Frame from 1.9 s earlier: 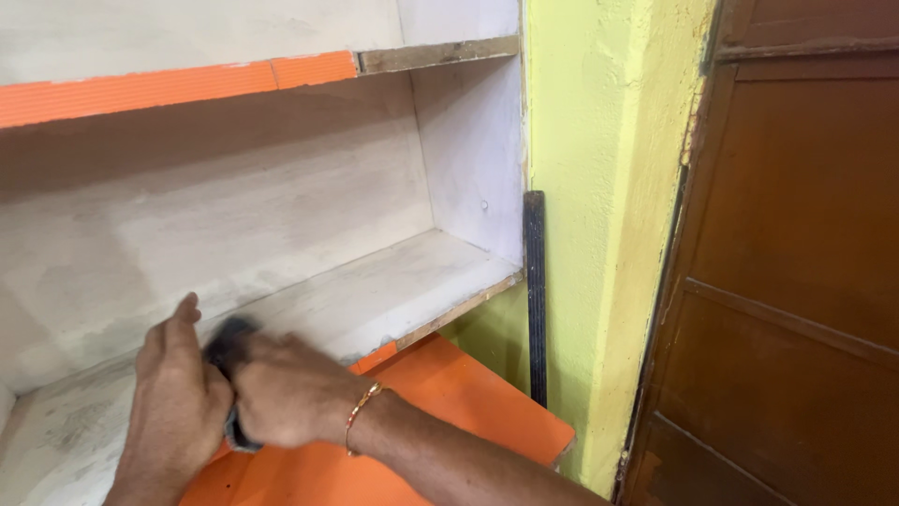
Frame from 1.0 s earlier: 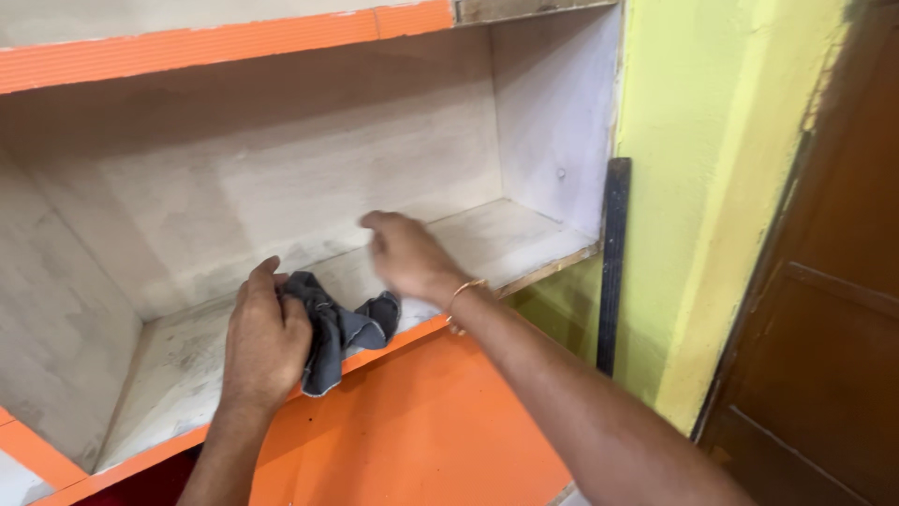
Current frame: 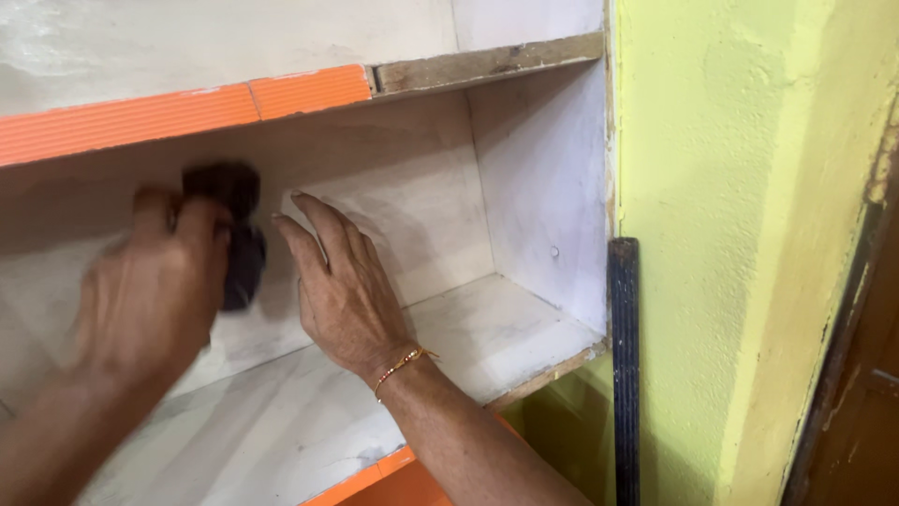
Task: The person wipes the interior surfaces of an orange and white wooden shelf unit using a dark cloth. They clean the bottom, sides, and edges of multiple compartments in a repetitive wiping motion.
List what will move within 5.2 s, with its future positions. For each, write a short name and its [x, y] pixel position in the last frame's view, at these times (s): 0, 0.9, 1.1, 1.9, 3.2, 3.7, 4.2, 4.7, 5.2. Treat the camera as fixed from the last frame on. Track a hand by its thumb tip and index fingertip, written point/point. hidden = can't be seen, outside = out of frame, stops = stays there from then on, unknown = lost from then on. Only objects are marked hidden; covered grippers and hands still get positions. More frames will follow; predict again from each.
dark grey cloth: [233, 232] [273, 274] [315, 219] [430, 308] [467, 282] [276, 349] [259, 270] [152, 306] [151, 272]
left hand: [208, 244]/[200, 223] [261, 309]/[287, 285] [267, 264]/[305, 238] [385, 293]/[399, 264] [366, 242]/[390, 225] [244, 375]/[255, 346] [131, 406]/[85, 325] [101, 414]/[71, 328] [109, 424]/[33, 340]
right hand: [308, 265]/[283, 221] [321, 270]/[295, 222] [333, 269]/[314, 224] [419, 222]/[460, 200] [390, 239]/[394, 226] [295, 317]/[307, 302] [265, 279]/[257, 255] [191, 322]/[149, 314] [196, 304]/[150, 310]

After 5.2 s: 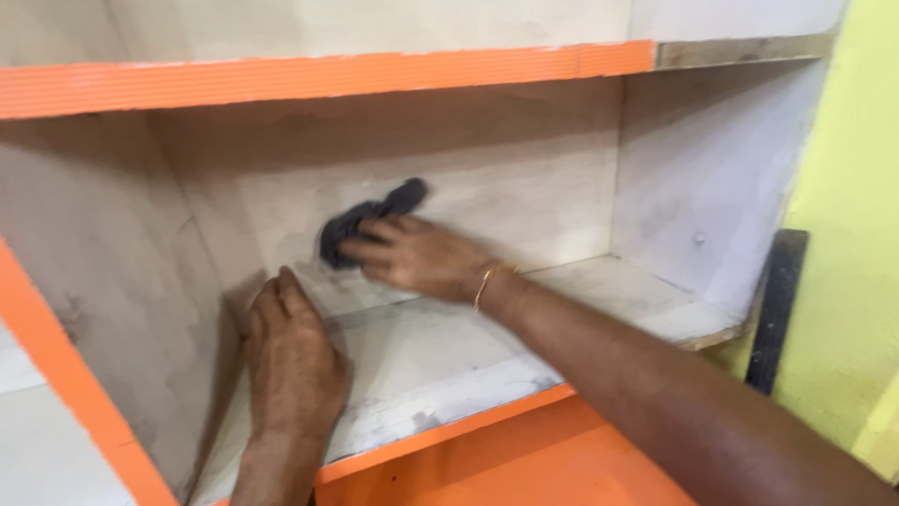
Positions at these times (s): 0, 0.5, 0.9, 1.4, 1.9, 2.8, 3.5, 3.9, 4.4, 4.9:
dark grey cloth: [357, 228] [321, 235] [304, 281] [274, 228] [295, 238] [318, 205] [327, 238] [403, 274] [326, 314] [368, 331]
left hand: [316, 345]/[277, 266] [302, 329]/[253, 265] [307, 344]/[240, 278] [297, 341]/[230, 279] [303, 345]/[246, 284] [318, 354]/[266, 276] [310, 350]/[271, 276] [315, 350]/[274, 266] [316, 344]/[266, 256] [308, 336]/[264, 259]
right hand: [384, 260]/[351, 258] [357, 260]/[324, 243] [331, 301]/[286, 293] [301, 259]/[248, 244] [267, 230]/[228, 211] [343, 164]/[315, 114] [334, 251]/[290, 228] [418, 291]/[397, 286] [298, 330]/[273, 307] [435, 285]/[405, 251]

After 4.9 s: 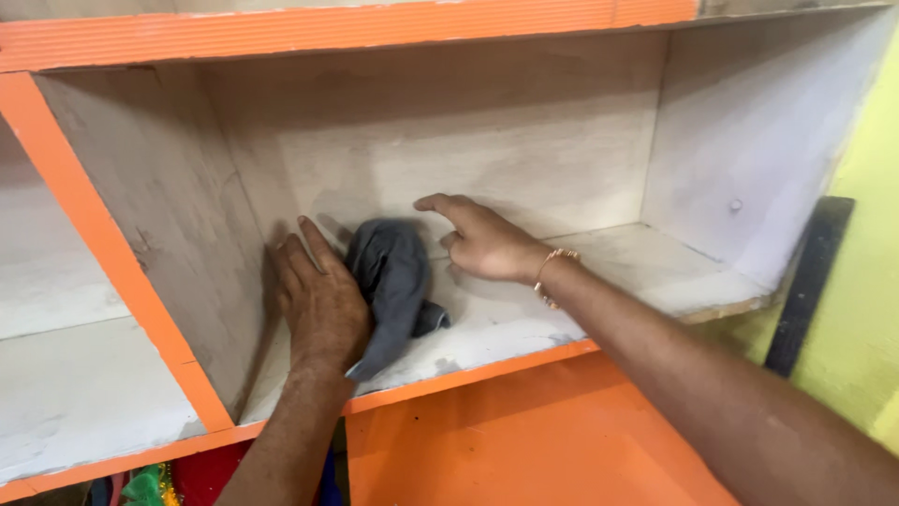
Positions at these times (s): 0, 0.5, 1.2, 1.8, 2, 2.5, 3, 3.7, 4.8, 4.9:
dark grey cloth: [391, 288] [378, 284] [439, 304] [400, 285] [408, 291] [429, 319] [443, 322] [273, 260] [280, 126] [260, 126]
left hand: [336, 292]/[295, 221] [423, 276]/[383, 254] [446, 321]/[443, 258] [430, 313]/[421, 288] [402, 306]/[406, 278] [429, 335]/[434, 310] [460, 333]/[446, 322] [271, 342]/[262, 313] [252, 233]/[256, 181] [262, 235]/[261, 196]
right hand: [453, 245]/[424, 213] [474, 308]/[443, 264] [475, 319]/[461, 254] [478, 323]/[463, 250] [475, 320]/[461, 250] [479, 317]/[460, 254] [466, 313]/[448, 261] [391, 274]/[352, 223] [383, 282]/[344, 223] [381, 284]/[339, 224]

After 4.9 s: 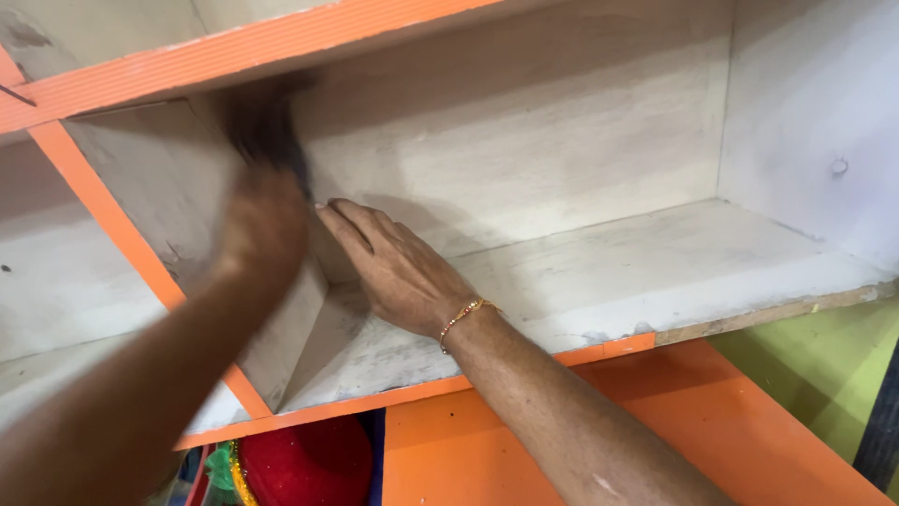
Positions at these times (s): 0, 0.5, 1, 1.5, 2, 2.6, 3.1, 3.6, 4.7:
dark grey cloth: [267, 129] [287, 166] [289, 227] [279, 195] [257, 178] [322, 273] [326, 232] [359, 276] [395, 303]
left hand: [283, 232]/[281, 195] [288, 251]/[293, 215] [287, 301]/[290, 257] [275, 278]/[271, 224] [301, 265]/[289, 198] [323, 335]/[329, 317] [306, 211]/[331, 216] [352, 318]/[303, 246] [346, 270]/[323, 218]
right hand: [382, 267]/[327, 211] [358, 292]/[321, 206] [360, 276]/[319, 194] [359, 284]/[320, 195] [359, 291]/[317, 222] [401, 252]/[352, 195] [329, 259]/[329, 171] [379, 300]/[365, 292] [385, 318]/[381, 321]

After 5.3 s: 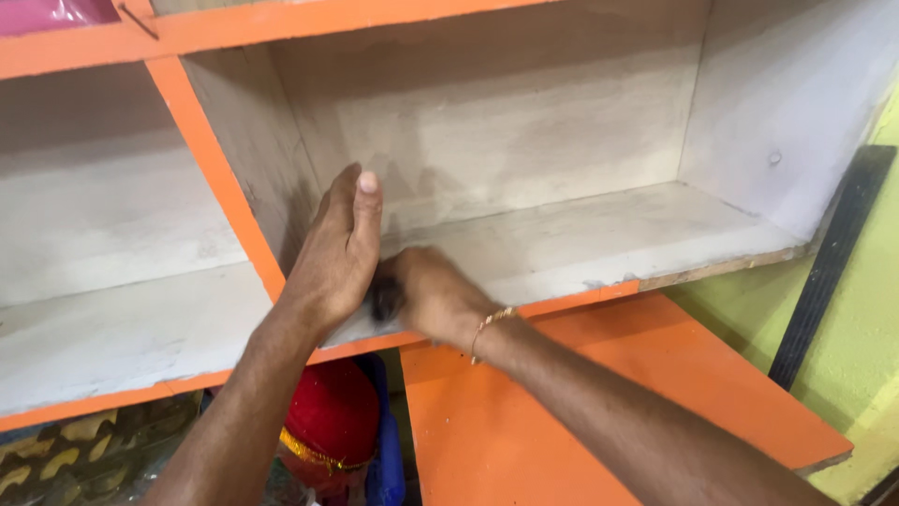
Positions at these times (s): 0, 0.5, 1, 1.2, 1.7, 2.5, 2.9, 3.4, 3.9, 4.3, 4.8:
dark grey cloth: [385, 292] [439, 231] [450, 283] [454, 304] [532, 278] [453, 324] [566, 299] [504, 294] [533, 262] [495, 239] [424, 247]
left hand: [369, 178]/[347, 169] [375, 183]/[349, 173] [386, 177]/[360, 155] [406, 197]/[391, 182] [567, 326]/[542, 301] [431, 286]/[439, 228] [416, 291]/[426, 222] [405, 281]/[396, 220] [387, 278]/[374, 232] [391, 280]/[376, 233] [384, 278]/[347, 211]
right hand: [379, 312]/[362, 303] [408, 271]/[415, 248] [338, 320]/[343, 320] [425, 267]/[411, 247] [534, 244]/[526, 214] [465, 293]/[462, 284] [557, 254]/[564, 270] [487, 251]/[488, 251] [530, 227]/[530, 216] [482, 240]/[472, 237] [433, 247]/[399, 241]

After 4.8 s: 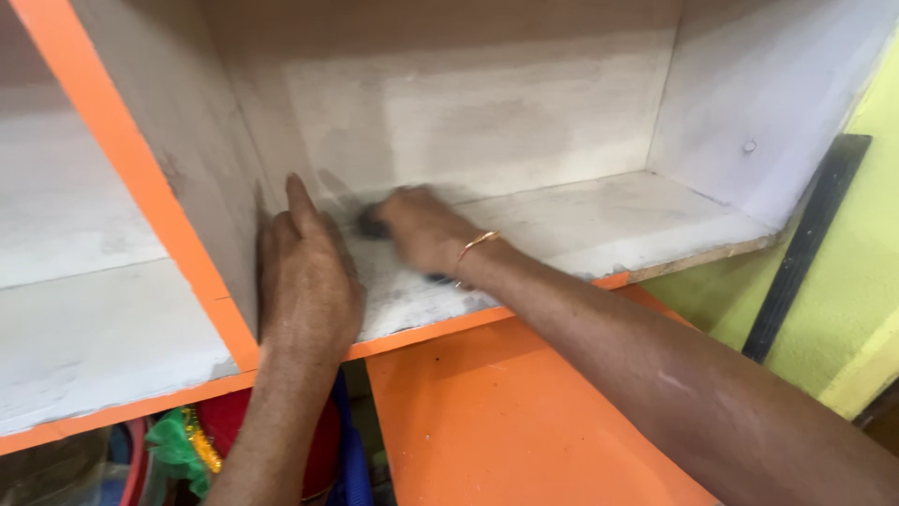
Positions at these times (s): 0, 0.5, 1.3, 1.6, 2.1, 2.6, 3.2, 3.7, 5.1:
dark grey cloth: [379, 225] [356, 276] [500, 201] [519, 215] [541, 243] [600, 210] [615, 183] [615, 174] [730, 217]
left hand: [331, 261]/[285, 178] [322, 265]/[277, 176] [438, 249]/[446, 207] [454, 251]/[465, 236] [467, 251]/[470, 235] [580, 238]/[601, 219] [551, 242]/[532, 185] [552, 252]/[534, 183] [704, 219]/[705, 213]
right hand: [390, 226]/[349, 217] [292, 224]/[296, 224] [543, 226]/[500, 210] [532, 238]/[507, 211] [554, 282]/[523, 229] [616, 239]/[603, 226] [621, 208]/[604, 199] [620, 193]/[611, 192] [671, 184]/[679, 180]

